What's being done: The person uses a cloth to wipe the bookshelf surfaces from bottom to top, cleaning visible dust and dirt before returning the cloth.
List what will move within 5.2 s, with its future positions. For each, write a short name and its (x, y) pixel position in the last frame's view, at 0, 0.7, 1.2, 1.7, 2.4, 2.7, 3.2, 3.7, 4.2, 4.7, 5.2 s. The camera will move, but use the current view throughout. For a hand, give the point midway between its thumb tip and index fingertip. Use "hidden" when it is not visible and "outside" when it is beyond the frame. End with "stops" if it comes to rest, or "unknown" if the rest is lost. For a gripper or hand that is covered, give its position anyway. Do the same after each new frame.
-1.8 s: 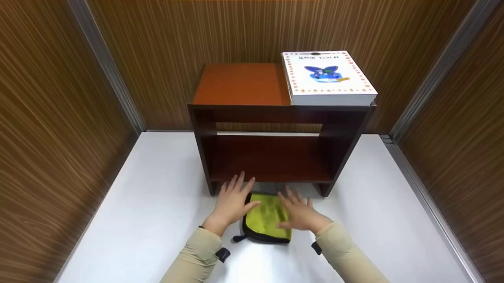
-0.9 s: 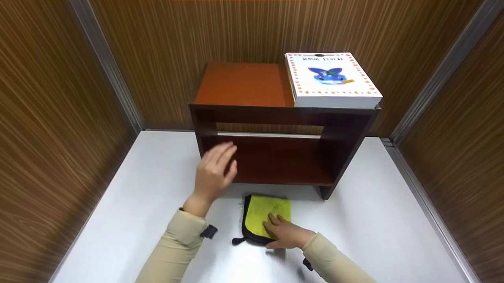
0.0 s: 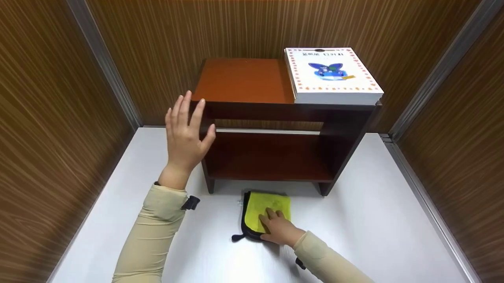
yellow-green cloth with black edging: (266, 215) (266, 215) (265, 215) (259, 205) (224, 203) (219, 199) (221, 196) (223, 201) (223, 202) (223, 198) (223, 195)
left hand: (214, 111) (211, 111) (210, 134) (220, 114) (224, 110) stops
right hand: (265, 224) (263, 219) (260, 218) (253, 210) (226, 185) (221, 183) (219, 181) (220, 184) (220, 188) (221, 180) (222, 181)

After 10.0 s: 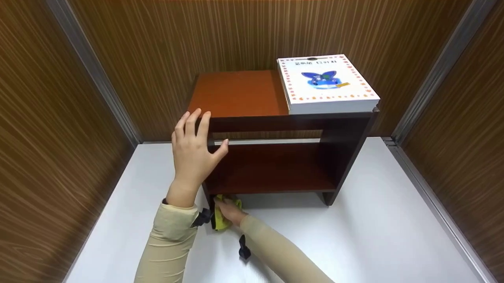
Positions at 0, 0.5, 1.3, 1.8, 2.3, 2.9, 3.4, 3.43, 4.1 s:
right hand: (222, 193) (221, 193) (220, 205) (220, 205) (221, 195) (222, 193) (223, 204) (223, 204) (222, 192)

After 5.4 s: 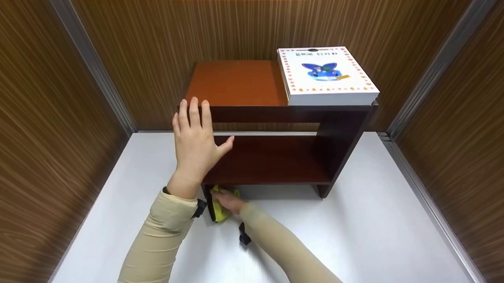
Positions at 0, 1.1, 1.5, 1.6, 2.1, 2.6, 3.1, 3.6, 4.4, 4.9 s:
left hand: (224, 118) (224, 120) (226, 120) (226, 120) (223, 119) (224, 121) (230, 124) (232, 125) (235, 124) (235, 123)

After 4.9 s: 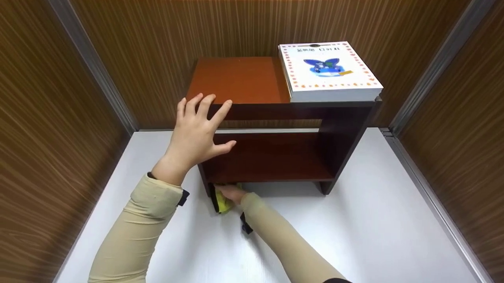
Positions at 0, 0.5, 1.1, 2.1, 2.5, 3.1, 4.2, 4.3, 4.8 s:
right hand: (221, 180) (224, 191) (220, 182) (220, 194) (221, 195) (220, 180) (221, 195) (222, 194) (220, 181)

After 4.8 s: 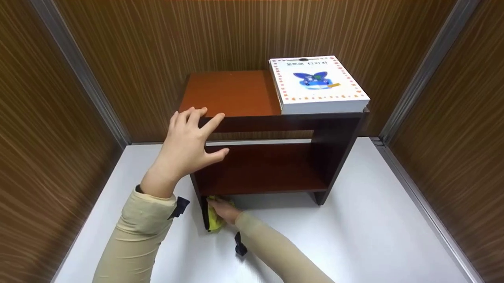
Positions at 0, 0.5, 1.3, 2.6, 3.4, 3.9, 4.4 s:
yellow-green cloth with black edging: (216, 213) (215, 214) (252, 217) (259, 221) (263, 212) (291, 206) (309, 208)
right hand: (214, 194) (212, 196) (248, 217) (340, 108) stops

